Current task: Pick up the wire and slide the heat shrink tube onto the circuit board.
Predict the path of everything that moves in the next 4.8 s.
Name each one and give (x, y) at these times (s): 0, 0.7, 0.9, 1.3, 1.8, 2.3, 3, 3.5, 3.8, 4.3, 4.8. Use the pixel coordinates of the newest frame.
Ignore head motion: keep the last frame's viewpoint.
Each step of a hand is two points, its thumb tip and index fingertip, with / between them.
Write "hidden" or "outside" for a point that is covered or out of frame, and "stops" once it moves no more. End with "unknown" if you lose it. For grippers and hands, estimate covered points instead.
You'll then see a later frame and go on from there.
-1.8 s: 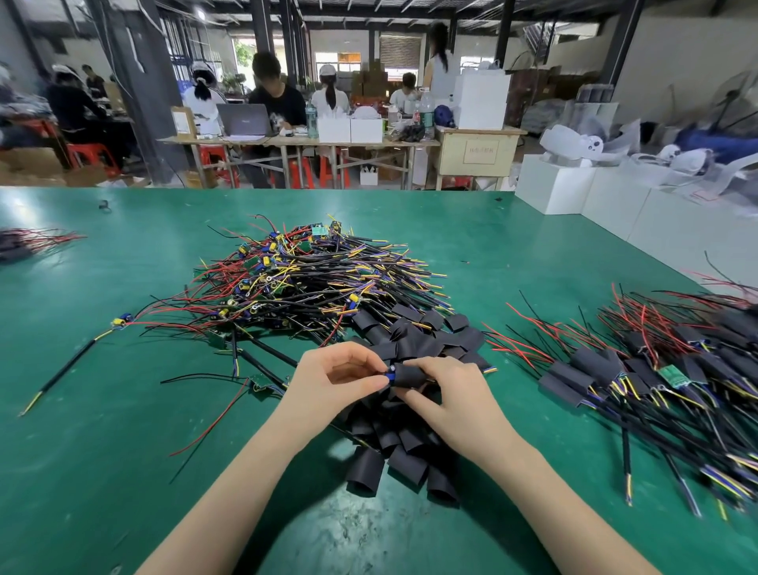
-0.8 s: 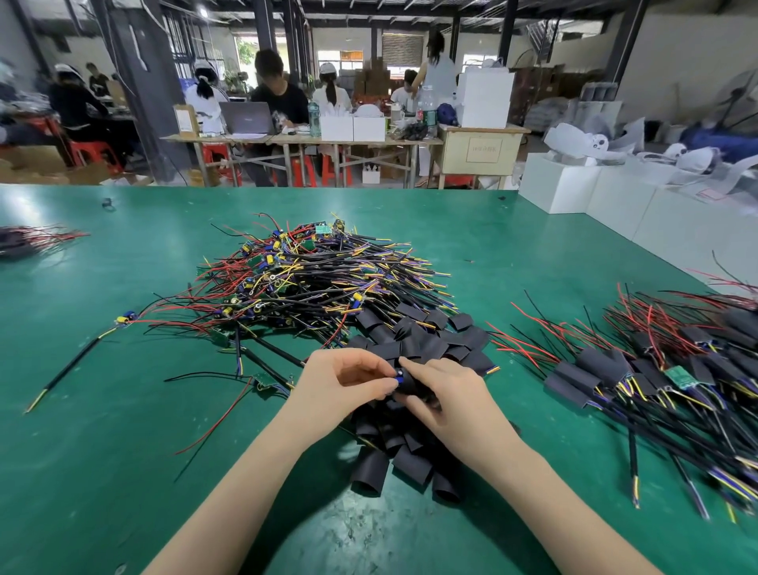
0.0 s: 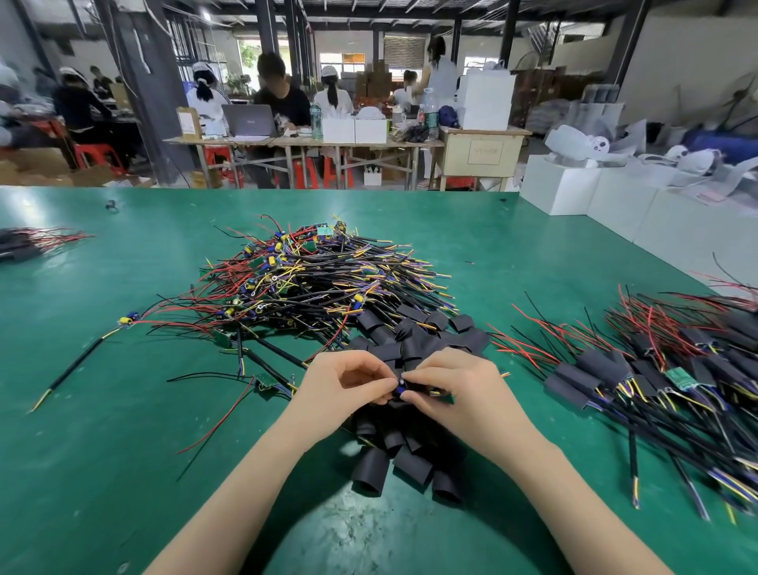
black heat shrink tube: (415, 384) (409, 381) (420, 348) (593, 344) stops
wire with circuit board: (402, 387) (402, 383) (412, 349) (593, 344) stops
black heat shrink tube: hidden hidden hidden hidden hidden (458, 380) (456, 349) (444, 351) (423, 368) (419, 366) (406, 372)
wire with circuit board: hidden hidden hidden hidden (265, 315) (274, 309) (311, 357) (317, 363) (331, 369) (342, 402) (362, 374)
left hand: (391, 385)/(394, 384) (394, 393)/(391, 383) (371, 358)/(376, 348) (277, 335)/(282, 318) (280, 320)/(281, 302) (298, 291)/(309, 280) (343, 350)/(352, 354) (351, 355)/(363, 354) (363, 361)/(374, 361) (352, 422)/(348, 388) (368, 389)/(375, 367)
right hand: (401, 396)/(403, 380) (414, 399)/(405, 376) (427, 365)/(421, 339) (593, 354)/(619, 348) (427, 379)/(425, 360) (424, 381)/(453, 387) (451, 360)/(455, 356) (439, 363)/(436, 338) (424, 385)/(421, 356) (418, 383)/(420, 360) (400, 385)/(399, 356)

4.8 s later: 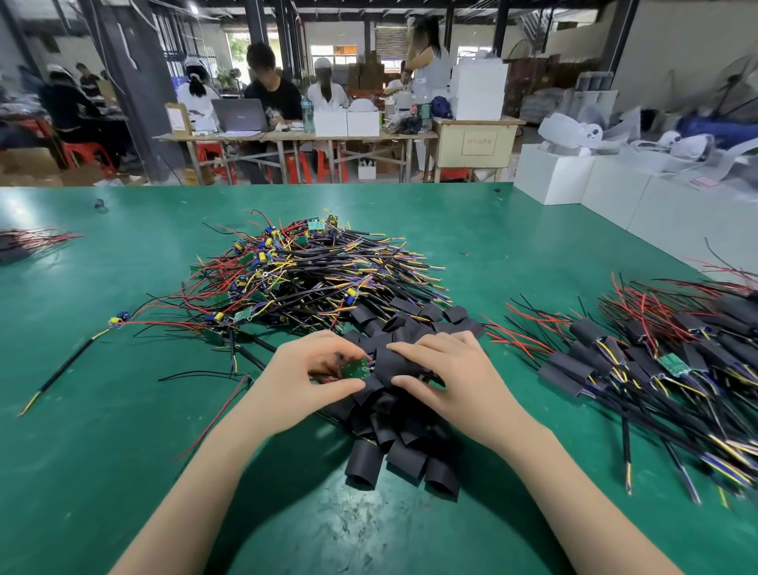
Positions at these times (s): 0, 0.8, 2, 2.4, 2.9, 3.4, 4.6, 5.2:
black heat shrink tube: (398, 365) (398, 376) (404, 362) (398, 370) (396, 368) (595, 297) (586, 332) (586, 332)
wire with circuit board: (354, 369) (362, 369) (372, 357) (370, 367) (386, 367) (595, 297) (586, 332) (586, 332)
black heat shrink tube: hidden hidden hidden hidden hidden hidden (420, 365) (453, 362)
wire with circuit board: hidden hidden hidden hidden hidden hidden (250, 296) (287, 342)
left hand: (360, 384)/(367, 361) (351, 372)/(366, 363) (365, 371)/(367, 350) (365, 379)/(371, 360) (367, 376)/(371, 357) (270, 328)/(279, 313) (265, 285)/(265, 282) (328, 338)/(338, 335)
right hand: (392, 379)/(391, 349) (391, 388)/(387, 382) (399, 374)/(393, 343) (392, 379)/(385, 355) (393, 378)/(387, 347) (589, 311)/(610, 302) (414, 378)/(417, 366) (427, 373)/(429, 344)

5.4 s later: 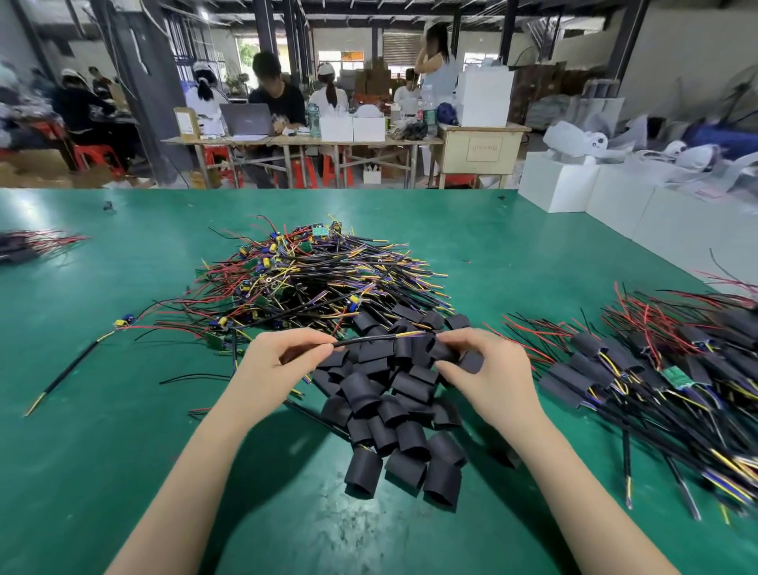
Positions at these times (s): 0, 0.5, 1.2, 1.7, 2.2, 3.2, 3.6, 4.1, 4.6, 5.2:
black heat shrink tube: (467, 359) (416, 369) (405, 380) (403, 371) (397, 379) (393, 385) (399, 391) (400, 390) (403, 393) (406, 386)
wire with circuit board: (290, 353) (324, 379) (354, 378) (371, 370) (371, 373) (368, 389) (378, 383) (380, 392) (379, 388) (386, 387)
left hand: (325, 349)/(337, 349) (368, 381)/(378, 363) (370, 388)/(373, 364) (366, 365)/(374, 361) (371, 377)/(373, 374) (373, 379)/(371, 384) (380, 392)/(376, 385) (379, 391)/(376, 389) (384, 397)/(379, 392) (377, 391)/(377, 385)
right hand: (439, 365)/(436, 339) (421, 384)/(410, 360) (406, 396)/(396, 370) (407, 371)/(396, 360) (387, 393)/(385, 361) (389, 401)/(383, 370) (384, 401)/(383, 367) (388, 410)/(386, 374) (393, 408)/(389, 384) (400, 402)/(394, 378)

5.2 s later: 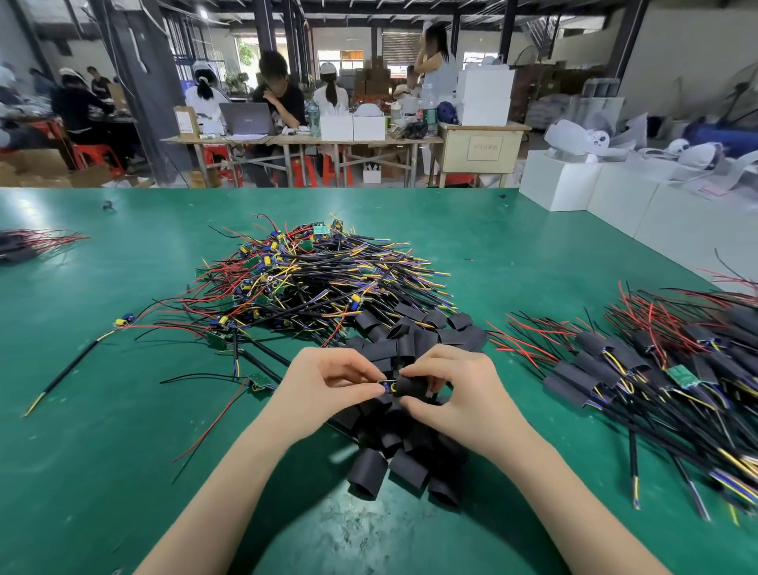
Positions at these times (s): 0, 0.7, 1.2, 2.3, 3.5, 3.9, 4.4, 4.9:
black heat shrink tube: (410, 385) (401, 376) (523, 315) (624, 343) stops
wire with circuit board: (390, 387) (394, 376) (523, 315) (624, 343) stops
black heat shrink tube: hidden hidden hidden hidden (462, 385) (465, 384) (447, 360) (423, 381)
wire with circuit board: hidden hidden hidden hidden (316, 380) (324, 379) (326, 383) (330, 391)
left hand: (380, 390)/(380, 384) (377, 378)/(376, 373) (344, 346)/(349, 338) (304, 330)/(299, 298) (358, 366)/(377, 359) (357, 368)/(375, 354) (357, 372)/(378, 368) (369, 380)/(387, 375)
right hand: (404, 401)/(398, 377) (403, 391)/(397, 376) (506, 327)/(518, 322) (429, 384)/(425, 362) (454, 390)/(463, 377) (458, 378)/(470, 379) (443, 368)/(441, 350) (422, 398)/(418, 367)

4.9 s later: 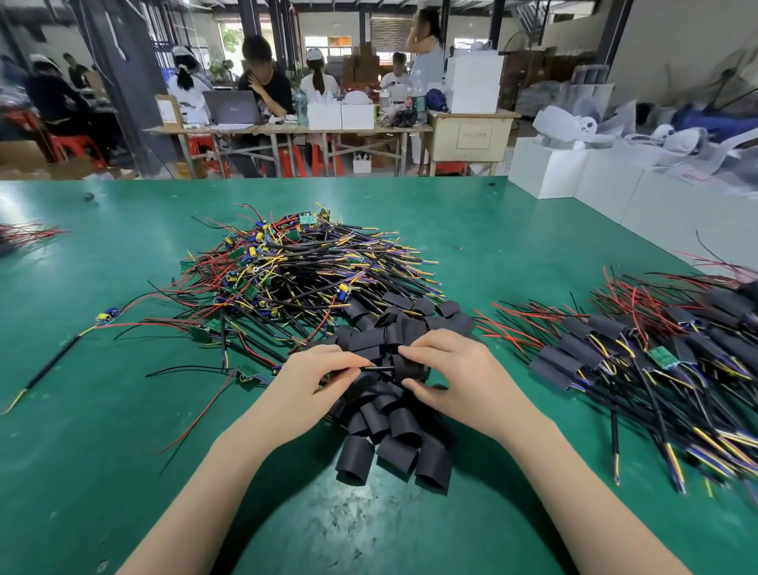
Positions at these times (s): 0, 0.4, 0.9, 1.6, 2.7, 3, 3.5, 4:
black heat shrink tube: (410, 368) (412, 370) (413, 365) (395, 361) (387, 373) (388, 374) (390, 367) (388, 366)
wire with circuit board: (317, 379) (325, 382) (306, 377) (367, 365) (370, 374) (373, 373) (373, 366) (382, 366)
left hand: (356, 368)/(374, 363) (355, 369)/(372, 333) (315, 385)/(319, 357) (373, 379)/(372, 344) (364, 381)/(370, 363) (364, 382)/(373, 361) (365, 377)/(369, 371) (363, 371)/(363, 371)
right hand: (409, 384)/(404, 354) (412, 389)/(409, 367) (414, 385)/(411, 358) (397, 379)/(393, 351) (387, 386)/(386, 364) (385, 385)/(384, 366) (391, 381)/(387, 358) (389, 379)/(383, 354)

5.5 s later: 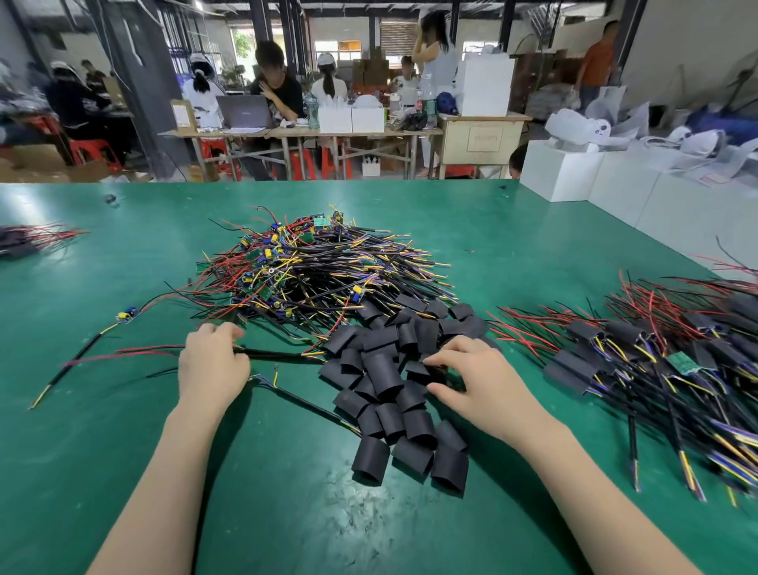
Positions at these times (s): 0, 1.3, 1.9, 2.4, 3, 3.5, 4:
black heat shrink tube: hidden hidden (442, 389) (431, 387) (464, 337) (461, 339) (444, 359)
wire with circuit board: (252, 381) (244, 363) (265, 330) (306, 356) (309, 361) (316, 367) (322, 365)
left hand: (230, 354)/(236, 333) (258, 370)/(270, 370) (286, 317)/(295, 314) (329, 339)/(337, 359) (335, 345)/(328, 370) (341, 357)/(331, 381) (354, 355)/(344, 379)
right hand: (426, 382)/(422, 359) (458, 399)/(458, 383) (446, 374)/(455, 373) (424, 389)/(426, 374) (455, 347)/(459, 330) (456, 357)/(457, 331) (453, 374)/(452, 361)

